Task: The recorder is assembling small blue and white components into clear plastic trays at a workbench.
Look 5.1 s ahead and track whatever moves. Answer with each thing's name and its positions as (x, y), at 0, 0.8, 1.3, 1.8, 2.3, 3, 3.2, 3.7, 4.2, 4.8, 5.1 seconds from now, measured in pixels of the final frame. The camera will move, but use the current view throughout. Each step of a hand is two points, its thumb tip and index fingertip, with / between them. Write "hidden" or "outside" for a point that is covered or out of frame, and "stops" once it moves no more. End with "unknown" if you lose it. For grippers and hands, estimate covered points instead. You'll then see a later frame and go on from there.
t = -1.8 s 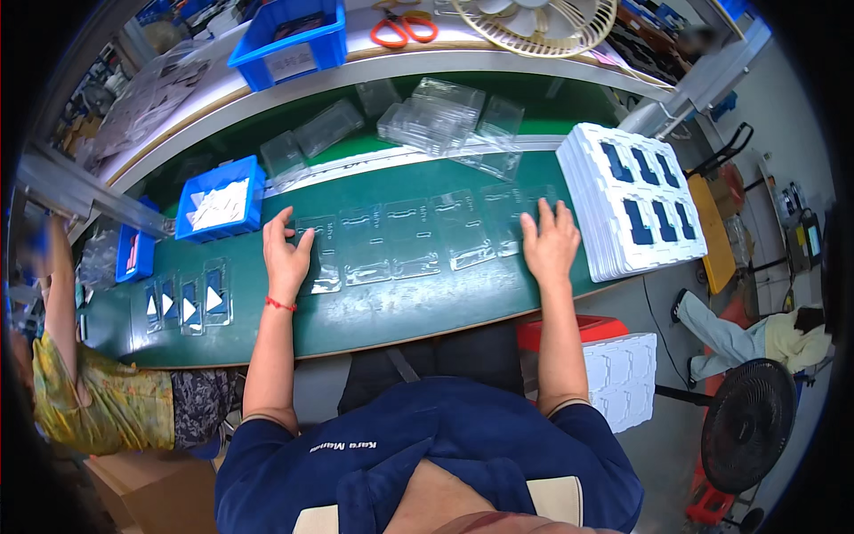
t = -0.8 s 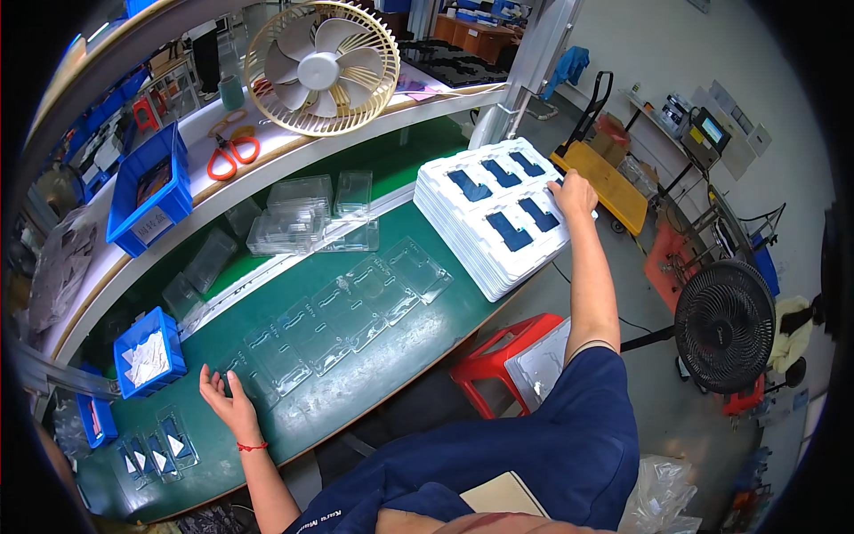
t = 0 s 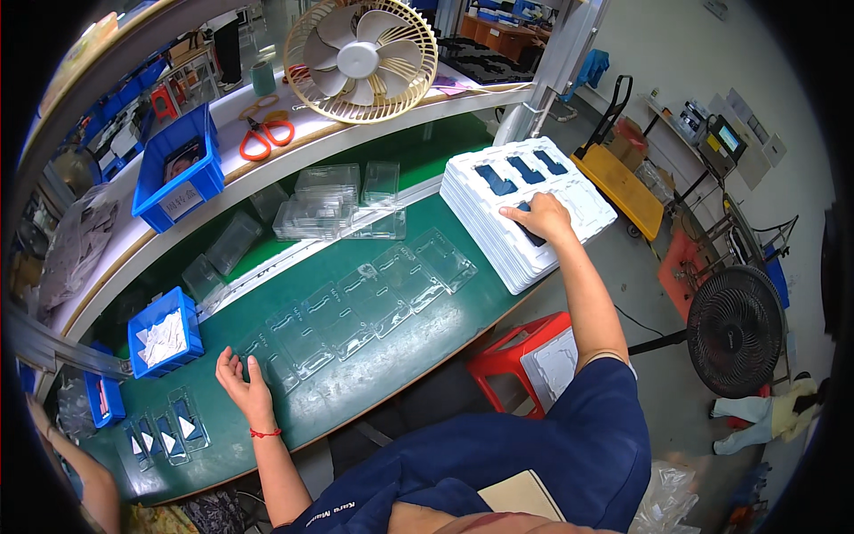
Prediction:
blue L-shaped battery: (526, 207) hidden hidden hidden hidden (324, 349) (310, 371) (275, 386) (260, 369) stops
blue L-shaped battery: (532, 235) hidden hidden hidden hidden hidden hidden hidden hidden hidden (297, 358)
right hand: (502, 215)/(535, 211) (530, 156)/(558, 149) (499, 159)/(528, 150) (497, 160)/(528, 146) (472, 168)/(507, 154) (311, 342)/(314, 327) (302, 376)/(286, 350) (267, 377)/(252, 360) (268, 376)/(254, 349) (305, 336)/(294, 309) (314, 333)/(304, 314)

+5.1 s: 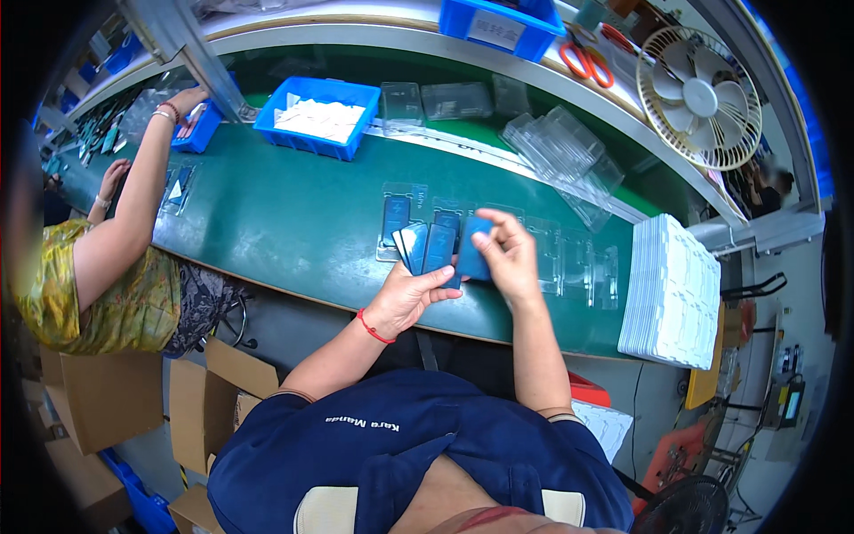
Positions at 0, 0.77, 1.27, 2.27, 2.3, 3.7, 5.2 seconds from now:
blue L-shaped battery: (475, 248) (511, 240) stops
blue L-shaped battery: hidden (554, 251) (474, 234) stops
blue L-shaped battery: hidden hidden (481, 265) (600, 267) (614, 267) (546, 257) (555, 260)
left hand: (445, 267)/(453, 245) (481, 282)/(483, 249) (500, 286)/(502, 254) (528, 294)/(528, 243) (518, 288)/(524, 239) (342, 125)/(341, 109) (310, 198)/(311, 191)
right hand: (477, 235)/(482, 213) (546, 238)/(552, 224) (514, 258)/(520, 252) (584, 271)/(592, 267) (601, 270)/(610, 266) (528, 260)/(561, 249) (351, 200)/(355, 195)

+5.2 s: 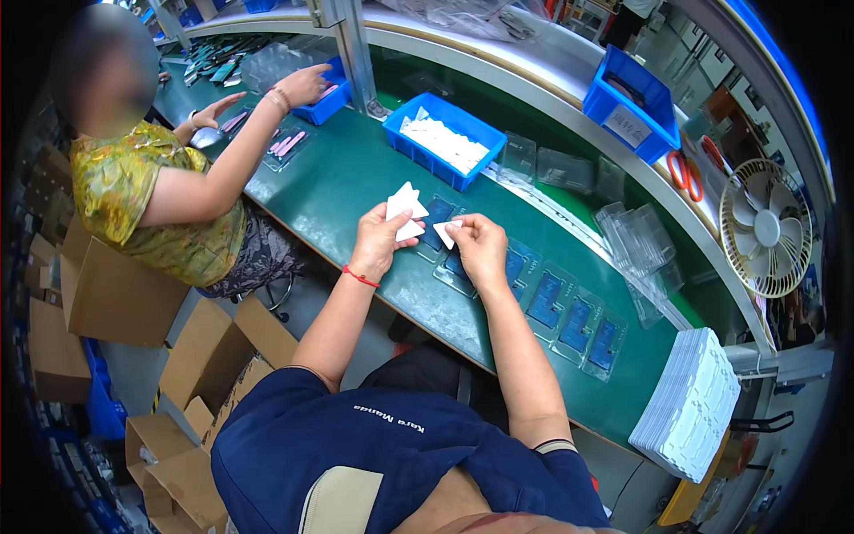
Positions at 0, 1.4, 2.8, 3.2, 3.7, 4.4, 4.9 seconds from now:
clear plastic tray: (435, 224) (435, 224) (435, 224) (435, 224) (322, 159) (309, 152) (309, 152)
clear plastic tray: (456, 264) (456, 264) (456, 264) (469, 250) (348, 180) (330, 172) (330, 172)
clear plastic tray: (514, 267) (514, 267) (514, 267) (500, 277) (374, 196) (363, 185) (363, 185)
clear plastic tray: (546, 300) (546, 300) (546, 300) (546, 300) (413, 218) (394, 204) (394, 204)
clear plastic tray: (576, 324) (576, 324) (576, 324) (576, 324) (447, 239) (428, 228) (428, 228)
clear plastic tray: (604, 343) (604, 343) (604, 343) (598, 334) (486, 261) (477, 256) (477, 256)
blue L-shaped battery: (435, 222) (435, 222) (435, 222) (435, 222) (327, 151) (316, 145) (316, 145)
blue L-shaped battery: (455, 263) (455, 263) (455, 263) (471, 246) (409, 208) (334, 165) (334, 165)
blue L-shaped battery: (514, 267) (514, 267) (514, 267) (500, 272) (374, 196) (359, 189) (359, 189)
blue L-shaped battery: (546, 299) (546, 299) (546, 299) (546, 299) (418, 209) (399, 196) (399, 196)
blue L-shaped battery: (576, 324) (576, 324) (576, 324) (576, 324) (452, 232) (431, 219) (431, 219)
blue L-shaped battery: (603, 343) (603, 343) (603, 343) (596, 333) (553, 300) (479, 247) (479, 247)
white triangular piece: (444, 234) (423, 232) (423, 232) (423, 232) (315, 164) (304, 156) (304, 156)
white triangular piece: hidden (511, 276) (507, 275) (507, 275) (381, 191) (364, 182) (364, 182)
white triangular piece: hidden hidden (535, 303) (535, 303) (409, 216) (394, 206) (394, 206)
white triangular piece: hidden hidden (573, 324) (573, 324) (447, 238) (428, 226) (428, 226)
left hand: (411, 210)/(413, 205) (493, 266)/(495, 265) (531, 312)/(543, 282) (490, 282)/(477, 240) (372, 195)/(364, 172) (543, 326)/(554, 321) (535, 325)/(543, 324)
right hand: (447, 227)/(452, 223) (513, 293)/(518, 286) (594, 340)/(599, 338) (546, 357)/(581, 318) (447, 277)/(476, 238) (528, 313)/(559, 276) (528, 309)/(544, 286)

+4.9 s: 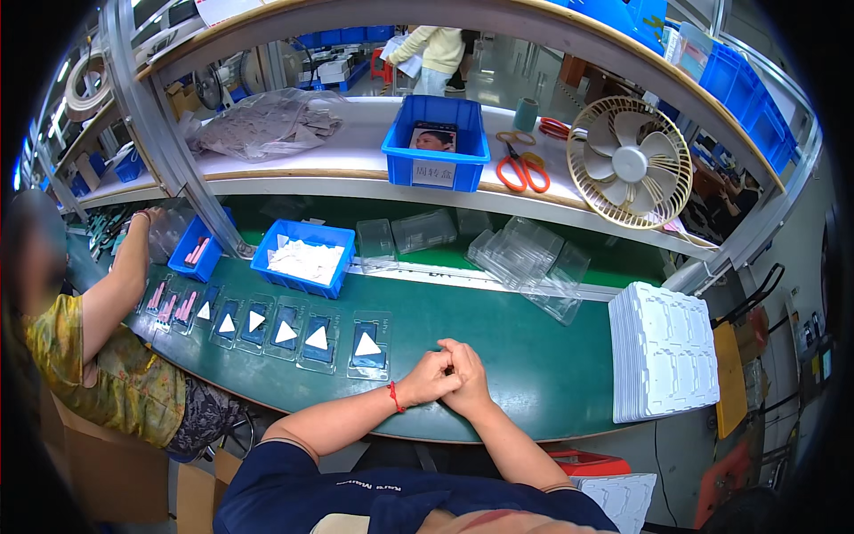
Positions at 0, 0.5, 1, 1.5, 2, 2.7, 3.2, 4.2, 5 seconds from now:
white molded tray: (674, 347) (674, 347) (674, 347) (674, 347) (674, 347) (680, 343) (700, 332) (610, 516) (612, 501)
left hand: (456, 379)/(463, 375) (459, 380)/(461, 374) (458, 381)/(464, 374) (461, 379)/(461, 374) (463, 376)/(464, 371) (466, 372)/(473, 368) (444, 364)/(451, 359) (441, 359)/(446, 353) (452, 368)/(458, 362)
right hand: (440, 369)/(442, 344) (440, 370)/(443, 345) (441, 368)/(445, 347) (440, 367)/(446, 348) (442, 365)/(450, 346) (639, 335)/(655, 308) (672, 323)/(683, 308) (558, 515)/(592, 507) (560, 412)/(568, 407)

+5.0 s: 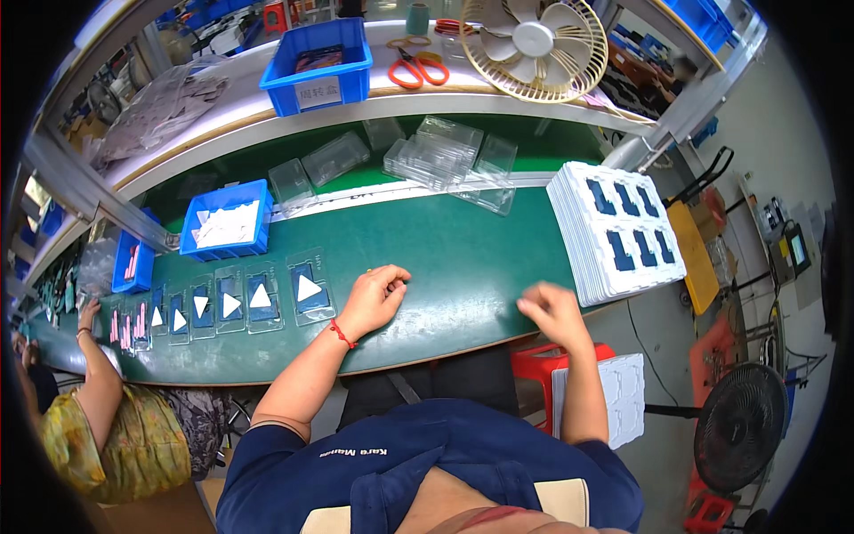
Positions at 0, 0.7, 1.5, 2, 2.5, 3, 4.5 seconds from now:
clear plastic tray: (483, 196) (476, 223) (429, 255) (455, 251) stops
clear plastic tray: hidden hidden hidden (494, 158) (463, 214) (377, 258) (421, 254)
left hand: (400, 287)/(404, 279) (414, 252)/(417, 249) (427, 263)/(429, 268) (452, 273)/(453, 262) (428, 255)/(431, 249) (392, 262)/(376, 236) (380, 263)/(389, 266)
right hand: (523, 305)/(531, 299) (486, 256)/(489, 246) (446, 268)/(462, 237) (489, 186)/(498, 170) (483, 232)/(484, 230) (391, 290)/(409, 223) (383, 268)/(400, 229)

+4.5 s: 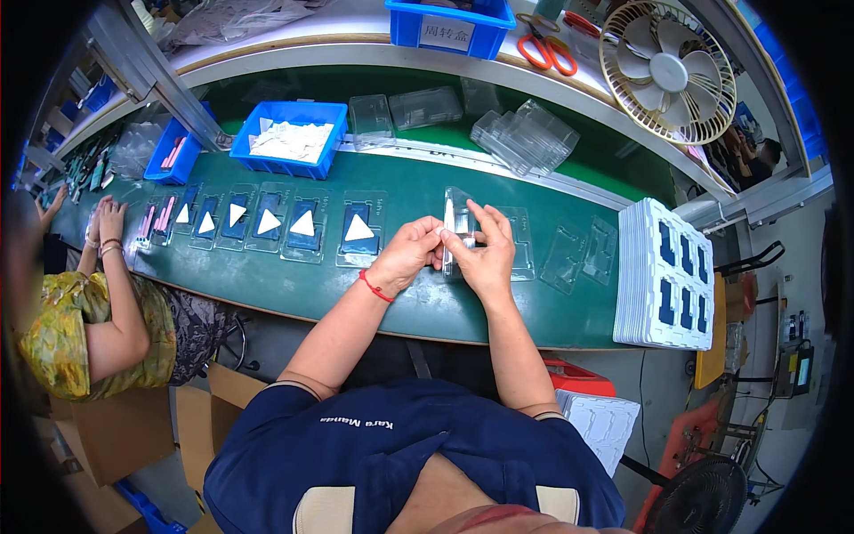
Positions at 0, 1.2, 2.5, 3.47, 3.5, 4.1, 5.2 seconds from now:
clear plastic tray: (564, 258) (564, 258) (547, 243) hidden hidden hidden (567, 263)
clear plastic tray: hidden hidden (407, 217) hidden hidden hidden (441, 234)
left hand: (442, 228)/(448, 234) (425, 230)/(414, 216) (425, 259)/(424, 235) (432, 263)/(422, 262) (442, 263)/(430, 262) (450, 263)/(437, 258) (421, 254)/(416, 250)
right hand: (444, 234)/(473, 201) (522, 155)/(525, 142) (529, 260)/(556, 235) (568, 288)/(593, 273) (576, 297)/(600, 282) (601, 307)/(614, 295) (691, 297)/(699, 305)

